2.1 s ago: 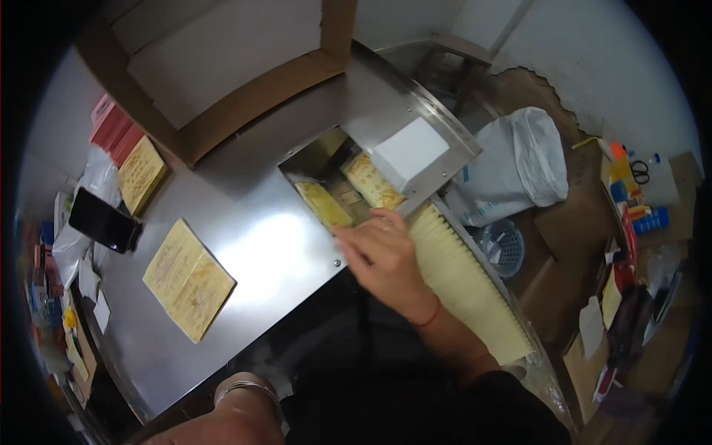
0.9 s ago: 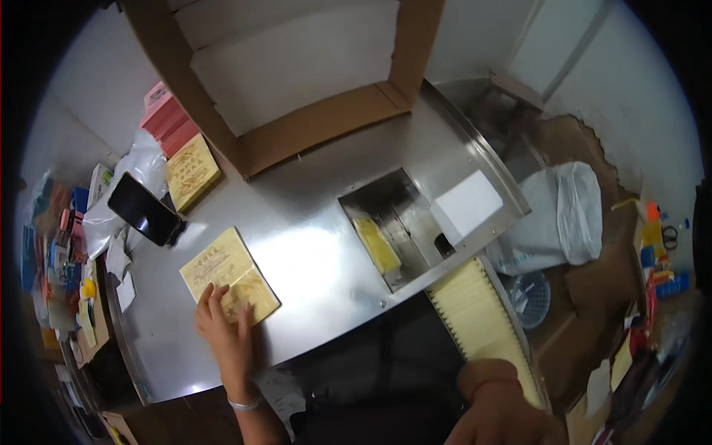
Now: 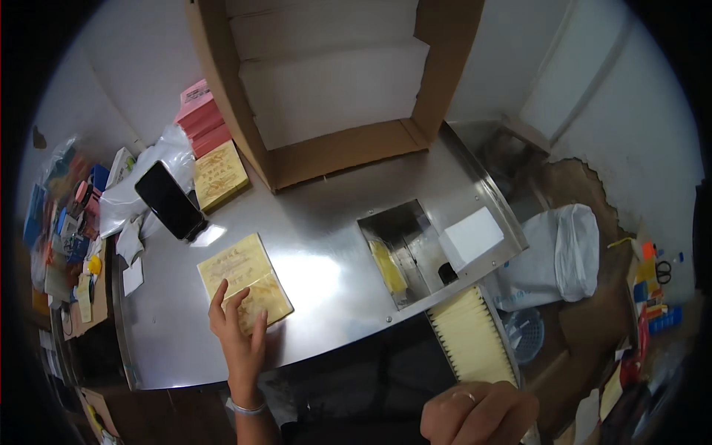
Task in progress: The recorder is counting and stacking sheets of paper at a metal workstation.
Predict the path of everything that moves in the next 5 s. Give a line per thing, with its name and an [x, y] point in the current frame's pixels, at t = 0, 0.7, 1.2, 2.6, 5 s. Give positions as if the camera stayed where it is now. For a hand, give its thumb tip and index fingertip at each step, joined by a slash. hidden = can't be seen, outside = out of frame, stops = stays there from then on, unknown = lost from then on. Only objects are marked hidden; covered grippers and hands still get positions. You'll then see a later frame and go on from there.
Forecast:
yellow printed sleeve: [245, 283] [245, 283] [245, 283] [363, 284] [370, 286]
left hand: [261, 317]/[247, 295] [258, 323]/[244, 299] outside [338, 326]/[338, 295] [383, 306]/[369, 289]
right hand: outside outside [342, 424]/[335, 414] [369, 346]/[350, 332] [482, 323]/[452, 295]

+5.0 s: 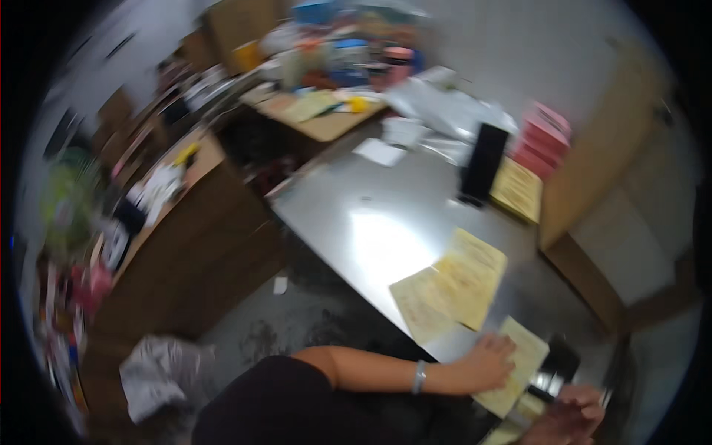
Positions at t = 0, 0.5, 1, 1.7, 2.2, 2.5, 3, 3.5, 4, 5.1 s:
yellow printed sleeve: [513, 366] [512, 374] [505, 366] [508, 381] [511, 369] [512, 368] [527, 377] [537, 372] [537, 372] hidden
yellow printed sleeve: [429, 303] [429, 303] [429, 303] [429, 303] [429, 303] [429, 303] [429, 303] [454, 290] [512, 379] [514, 386]
folded white paper sheets: hidden hidden hidden [558, 408] [516, 367] hidden hidden hidden hidden hidden
folded white paper sheets: hidden hidden hidden hidden hidden [563, 407] [525, 388] hidden hidden hidden
left hand: [501, 386]/[509, 367] [494, 382]/[496, 368] [491, 382]/[494, 367] [480, 385]/[507, 372] [487, 381]/[507, 370] [502, 396]/[524, 364] [501, 385]/[537, 379] [459, 320]/[484, 293] [492, 379]/[502, 372] [481, 393]/[509, 376]

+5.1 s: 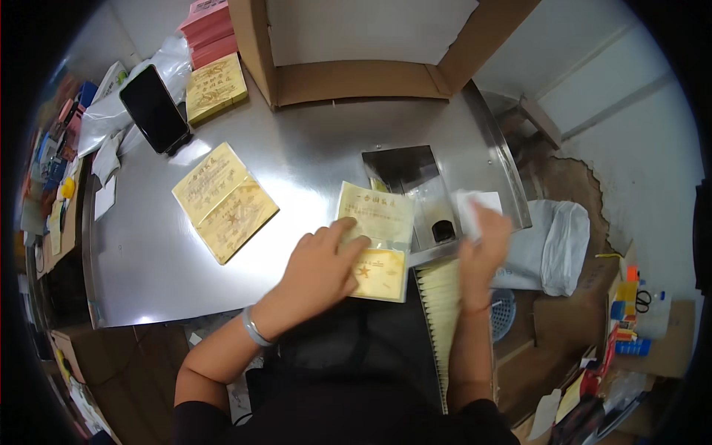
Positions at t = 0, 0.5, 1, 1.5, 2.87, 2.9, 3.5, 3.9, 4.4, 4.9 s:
yellow printed sleeve: [374, 241] [399, 206] [427, 211] hidden hidden hidden hidden hidden hidden hidden
yellow printed sleeve: [225, 201] [225, 201] [221, 206] [359, 236] [349, 238] stops
block of white paper sheets: hidden hidden hidden hidden outside outside [511, 51] [528, 154] [512, 137] [545, 127]
block of white paper sheets: hidden hidden hidden hidden [342, 12] [343, 11] [534, 102] [530, 190] [530, 186] [540, 186]
block of white paper sheets: hidden hidden hidden hidden [388, 19] [389, 18] [523, 177] [505, 215] [497, 223] [502, 218]
block of white paper sheets: hidden hidden hidden hidden [433, 20] [433, 19] [562, 221] [528, 244] [523, 265] [528, 263]
folded white paper sheets: hidden hidden [462, 214] [475, 210] [342, 233] [342, 233] [342, 233] [342, 233] [342, 233] hidden
left hand: [351, 277]/[356, 240] [312, 250]/[294, 199] [238, 229]/[224, 216] [358, 267]/[346, 245] [323, 10]/outside [321, 10]/outside [448, 127]/[446, 77] [440, 162]/[470, 119] [439, 145]/[438, 107] [466, 173]/[455, 132]
right hand: [450, 233]/[447, 209] [416, 203]/[416, 201] [458, 217]/[465, 205] [476, 221]/[478, 201] [430, 7]/[464, 2] [428, 5]/outside [521, 206]/[570, 210] [510, 252]/[550, 230] [505, 276]/[530, 270] [506, 274]/[531, 264]

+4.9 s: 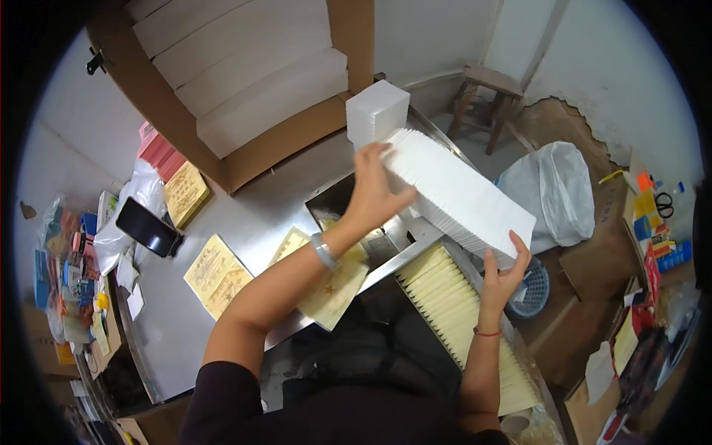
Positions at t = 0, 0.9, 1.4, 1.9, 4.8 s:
block of white paper sheets: [414, 167] [418, 168] [384, 137] stops
block of white paper sheets: [456, 200] [458, 201] [454, 190] [411, 155] [410, 152]
block of white paper sheets: [503, 231] [502, 230] [497, 220] [493, 221] [435, 196]
left hand: [402, 175]/[376, 143] [411, 203]/[401, 158] [450, 229]/[446, 184] [390, 155]/[356, 157] unknown
right hand: [487, 251]/[510, 230] [486, 249]/[506, 228] [474, 239]/[494, 219] [456, 245]/[509, 217] outside

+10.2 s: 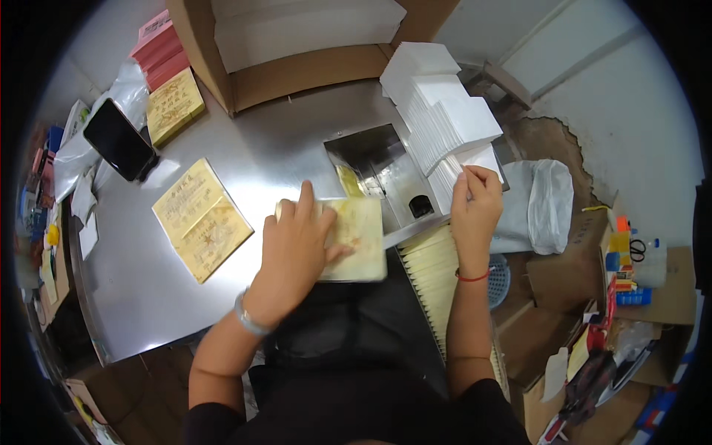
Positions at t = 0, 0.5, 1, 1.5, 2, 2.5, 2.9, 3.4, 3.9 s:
yellow printed sleeve: [338, 239] [344, 225] [369, 188] [369, 188] hidden hidden hidden hidden hidden
yellow printed sleeve: [202, 219] [202, 219] [202, 219] [202, 219] [214, 220] [331, 223] [322, 220] [334, 226] [339, 185]
folded white paper sheets: [458, 176] [333, 266] hidden hidden hidden hidden hidden hidden hidden
folded white paper sheets: hidden hidden hidden hidden [458, 182] [328, 223] hidden hidden hidden
folded white paper sheets: hidden hidden hidden hidden hidden hidden [442, 183] [343, 233] hidden
left hand: [344, 254]/[322, 223] [316, 256]/[322, 223] [242, 258]/[209, 218] [243, 246]/[216, 208] [227, 238]/[215, 233] [311, 255]/[309, 237] [349, 245]/[333, 211] [317, 255]/[337, 211] [319, 210]/[302, 188]
right hand: [458, 178]/[463, 165] [356, 260]/[344, 243] [397, 265]/[399, 262] [509, 219]/[499, 204] [456, 187]/[457, 172] [336, 233]/[320, 219] [444, 193]/[447, 177] [342, 247]/[325, 230] [335, 197]/[345, 189]

